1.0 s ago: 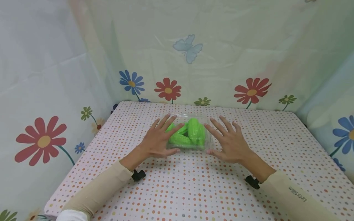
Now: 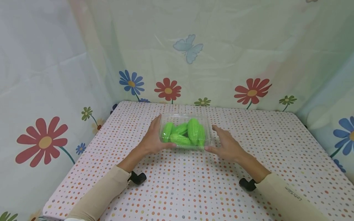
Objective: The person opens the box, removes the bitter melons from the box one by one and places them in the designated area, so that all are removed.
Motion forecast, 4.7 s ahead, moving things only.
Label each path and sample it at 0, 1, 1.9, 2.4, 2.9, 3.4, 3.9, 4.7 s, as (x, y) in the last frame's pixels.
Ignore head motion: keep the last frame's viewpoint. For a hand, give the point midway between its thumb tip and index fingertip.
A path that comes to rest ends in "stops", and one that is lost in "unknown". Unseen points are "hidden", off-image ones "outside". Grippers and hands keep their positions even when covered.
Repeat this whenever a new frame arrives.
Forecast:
left hand: (176, 129) (172, 131) (174, 135) (174, 139) (173, 141) (173, 142) stops
right hand: (217, 136) (215, 138) (215, 138) (214, 140) (215, 142) (216, 143) (216, 144) (213, 143)

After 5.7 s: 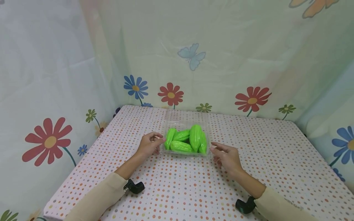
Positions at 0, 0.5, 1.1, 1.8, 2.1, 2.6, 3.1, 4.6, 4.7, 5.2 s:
left hand: (172, 138) (172, 137) (172, 134) (173, 131) (172, 132) (172, 133) (172, 132) (175, 120) stops
right hand: (219, 145) (219, 143) (220, 137) (217, 119) (216, 118) (215, 120) (217, 121) (207, 132) (207, 133) (206, 136)

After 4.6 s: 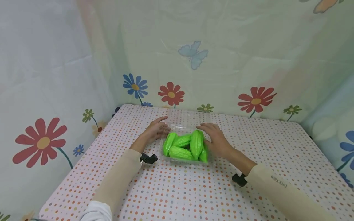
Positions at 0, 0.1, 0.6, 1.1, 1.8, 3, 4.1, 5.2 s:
green bitter melon: (196, 144) (196, 144) (196, 145) (196, 146) (197, 145) (197, 131) (216, 119) (221, 128)
right hand: (209, 133) (208, 135) (207, 138) (206, 140) (207, 140) (207, 133) (224, 121) (230, 128)

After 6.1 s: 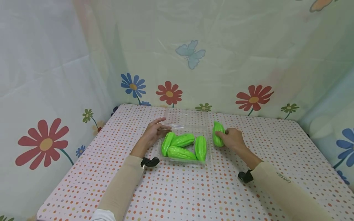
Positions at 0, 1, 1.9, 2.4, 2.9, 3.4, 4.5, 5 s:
right hand: (228, 135) (227, 139) (228, 134) (227, 132) (228, 129) (225, 125) (215, 125) (209, 127)

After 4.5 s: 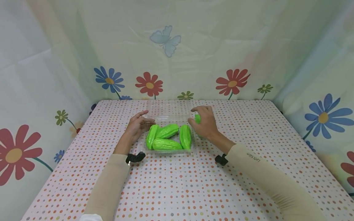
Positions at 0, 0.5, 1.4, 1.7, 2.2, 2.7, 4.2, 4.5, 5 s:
green bitter melon: (167, 131) (167, 131) (167, 131) (167, 131) (167, 132) (167, 132) (167, 131) (167, 130) (167, 124)
right hand: (198, 114) (193, 116) (184, 125) (181, 127) (177, 129) (176, 130) (178, 128) (178, 128) (178, 124)

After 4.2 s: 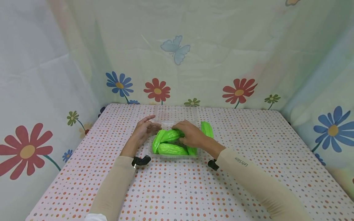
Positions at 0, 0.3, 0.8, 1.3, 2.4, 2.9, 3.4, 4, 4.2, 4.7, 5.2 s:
green bitter melon: (173, 136) (172, 135) (172, 129) (181, 120) (204, 115) (212, 117) (215, 121) (217, 129) (216, 131) stops
right hand: (183, 133) (183, 133) (183, 129) (191, 121) (213, 115) (221, 117) (224, 119) (226, 126) (226, 128) (226, 129) (227, 131)

